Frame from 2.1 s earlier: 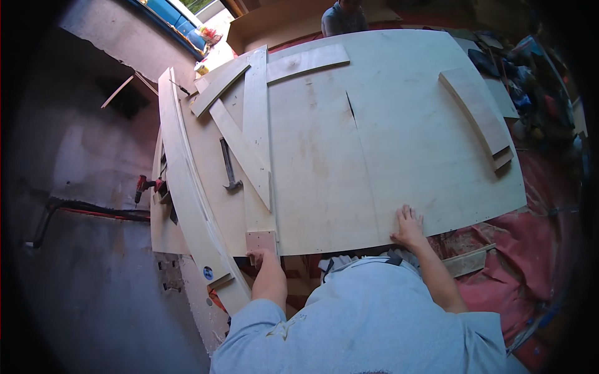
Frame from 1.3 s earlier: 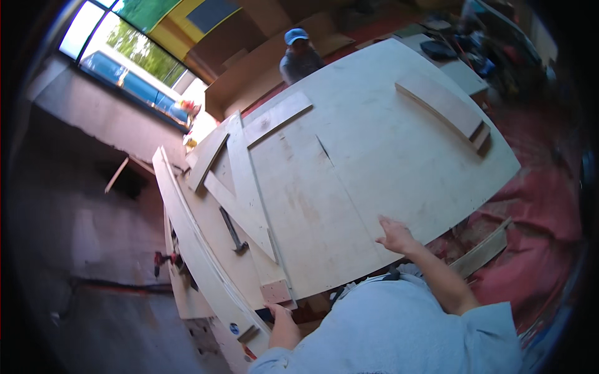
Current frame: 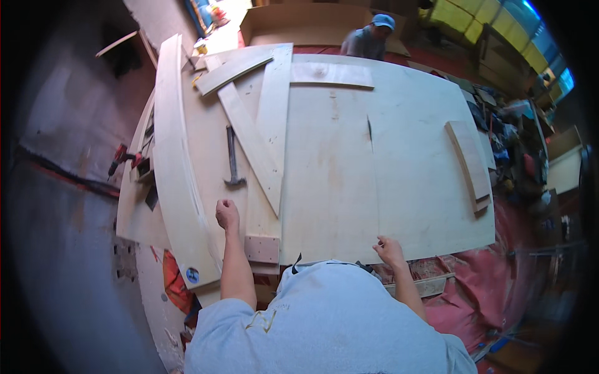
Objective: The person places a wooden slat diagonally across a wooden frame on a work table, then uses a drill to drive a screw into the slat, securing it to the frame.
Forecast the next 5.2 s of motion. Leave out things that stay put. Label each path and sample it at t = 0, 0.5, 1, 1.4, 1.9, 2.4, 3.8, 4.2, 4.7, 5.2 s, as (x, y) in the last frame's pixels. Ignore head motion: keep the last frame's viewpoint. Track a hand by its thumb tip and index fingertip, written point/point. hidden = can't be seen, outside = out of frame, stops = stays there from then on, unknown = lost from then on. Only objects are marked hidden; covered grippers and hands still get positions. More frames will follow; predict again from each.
left hand: (228, 200)/(227, 202) (250, 188)/(244, 186) (253, 188)/(245, 184) (252, 189)/(245, 187) (251, 180)/(247, 182) (239, 101)/(239, 100) (244, 91)/(244, 94) (247, 93)/(248, 93) (251, 172)/(253, 170) (253, 245)/(255, 246)
right hand: (375, 247)/(379, 238) (363, 255)/(367, 248) (370, 235)/(376, 227) (361, 227)/(365, 219) (342, 196)/(346, 186) (326, 180)/(335, 167) (325, 184)/(335, 171) (325, 183)/(334, 169) (326, 178)/(336, 164) (329, 175)/(337, 165)

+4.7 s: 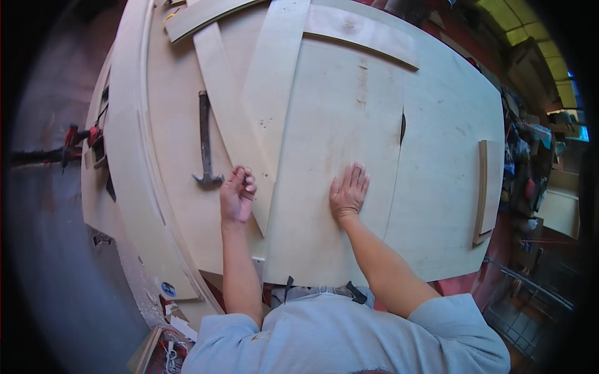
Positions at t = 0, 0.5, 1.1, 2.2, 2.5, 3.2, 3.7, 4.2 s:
red and black cordless drill: (79, 138) (79, 138) (79, 138) (78, 120) (43, 148) (312, 283) (291, 305) (282, 305)
left hand: (238, 172)/(241, 167) (237, 282)/(240, 280) (151, 225)/(157, 227) (141, 182)/(138, 185) (136, 182)/(137, 185) (179, 225)/(178, 224) (241, 246)/(247, 245) (248, 246)/(254, 247)
right hand: (337, 180)/(352, 165) (339, 171)/(352, 159) (247, 201)/(251, 196) (78, 131)/(80, 121) (50, 166)/(46, 149) (317, 278)/(322, 264) (297, 309)/(300, 290) (285, 305)/(290, 286)

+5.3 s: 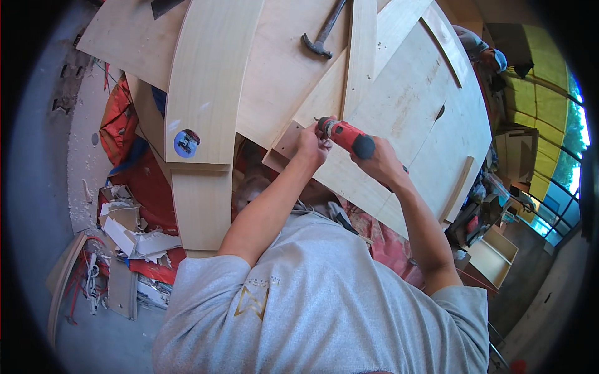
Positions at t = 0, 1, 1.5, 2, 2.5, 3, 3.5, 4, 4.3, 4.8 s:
red and black cordless drill: (350, 139) (356, 130) (371, 153) (384, 180) (397, 200) (417, 186) (427, 132) (429, 73) (422, 64) (417, 61)
small dark screw: hidden hidden hidden hidden (352, 146) (371, 140) (391, 91) (381, 57) (377, 53) (372, 55)
left hand: (321, 122)/(330, 119) (317, 131)/(314, 145) (316, 141)/(319, 136) (335, 130)/(327, 136) (352, 142)/(351, 144) (371, 132)/(368, 138) (390, 91)/(393, 91) (379, 58)/(383, 55) (376, 56)/(381, 52) (373, 59)/(378, 53)
right hand: (354, 155)/(360, 148) (354, 144)/(354, 130) (363, 168)/(366, 152) (371, 195)/(379, 178) (381, 212)/(386, 198) (407, 196)/(409, 188) (417, 141)/(418, 130) (427, 83)/(426, 71) (425, 76)/(424, 71) (425, 73)/(424, 72)

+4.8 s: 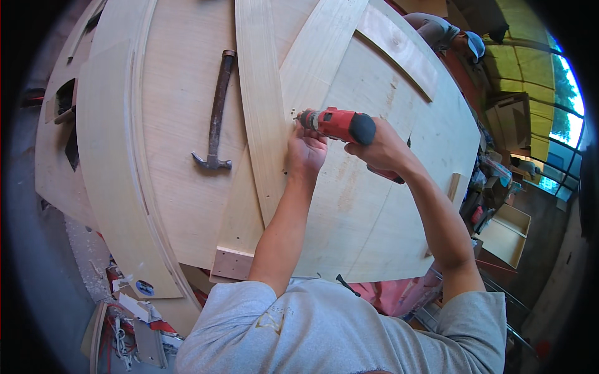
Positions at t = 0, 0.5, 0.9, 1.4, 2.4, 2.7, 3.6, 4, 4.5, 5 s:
red and black cordless drill: (345, 128) (344, 125) (339, 124) (333, 119) (357, 106) (340, 95) (347, 106) (353, 106) (366, 141) (421, 175)
left hand: (298, 123)/(303, 113) (300, 123)/(305, 111) (300, 122)/(306, 111) (301, 119)/(309, 111) (246, 97)/(255, 95) (75, 82)/(69, 86) (70, 92)/(68, 97) (84, 56)/(81, 55) (214, 51)/(210, 34) (329, 99)/(332, 85)
right hand: (357, 147)/(358, 140) (356, 146)/(353, 130) (351, 144)/(348, 128) (345, 135)/(343, 125) (351, 125)/(350, 108) (355, 112)/(350, 102) (359, 125)/(354, 122) (367, 119)/(360, 113) (356, 156)/(359, 145) (402, 191)/(405, 175)

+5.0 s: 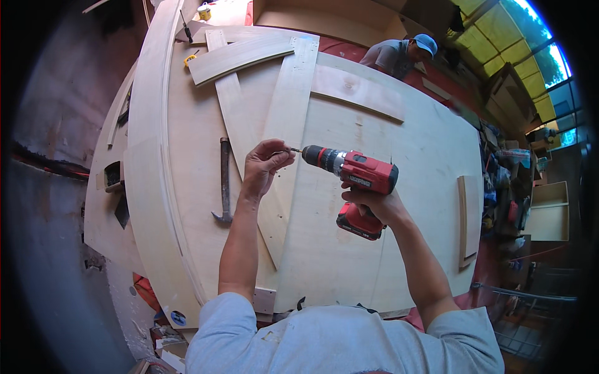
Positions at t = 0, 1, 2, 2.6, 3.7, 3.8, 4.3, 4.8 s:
red and black cordless drill: (363, 180) (339, 96) (316, 49) (309, 47) (273, 77) (236, 84) (181, 117) (180, 121)
small dark screw: (288, 149) (302, 109) (294, 69) (293, 69) hidden hidden hidden hidden
left hand: (283, 153)/(283, 142) (300, 112)/(303, 105) (286, 74)/(288, 62) (285, 75)/(284, 61) (309, 128)/(298, 114) (312, 127)/(300, 113) (312, 126)/(302, 111) (314, 126)/(305, 111)
right hand: (350, 197)/(350, 185) (336, 115)/(339, 105) (315, 60)/(316, 57) (313, 60)/(312, 57) (272, 87)/(274, 86) (236, 98)/(236, 94) (180, 134)/(179, 126) (187, 136)/(182, 121)

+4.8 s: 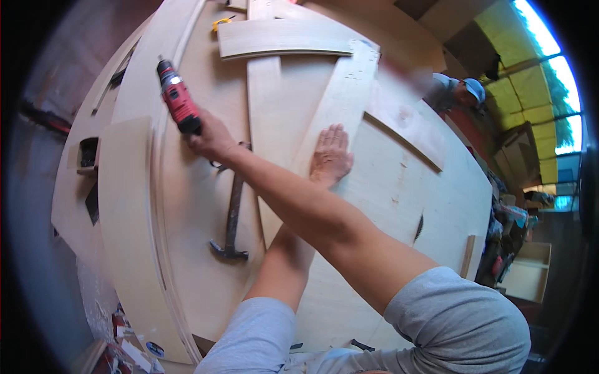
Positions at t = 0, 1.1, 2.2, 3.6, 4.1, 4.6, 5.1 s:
red and black cordless drill: (183, 108) (190, 130) stops
left hand: (353, 154)/(346, 132) (283, 277)/(264, 258) (261, 325)/(230, 298) (266, 328)/(237, 304) (256, 314)/(235, 300) (225, 291)/(221, 291) (212, 300)/(210, 301)
right hand: (189, 133)/(186, 109) (385, 323)/(402, 318) (384, 320)/(403, 312) (387, 318)/(402, 312) (381, 335)/(388, 334) (383, 327)/(375, 330) (378, 333)/(371, 342)

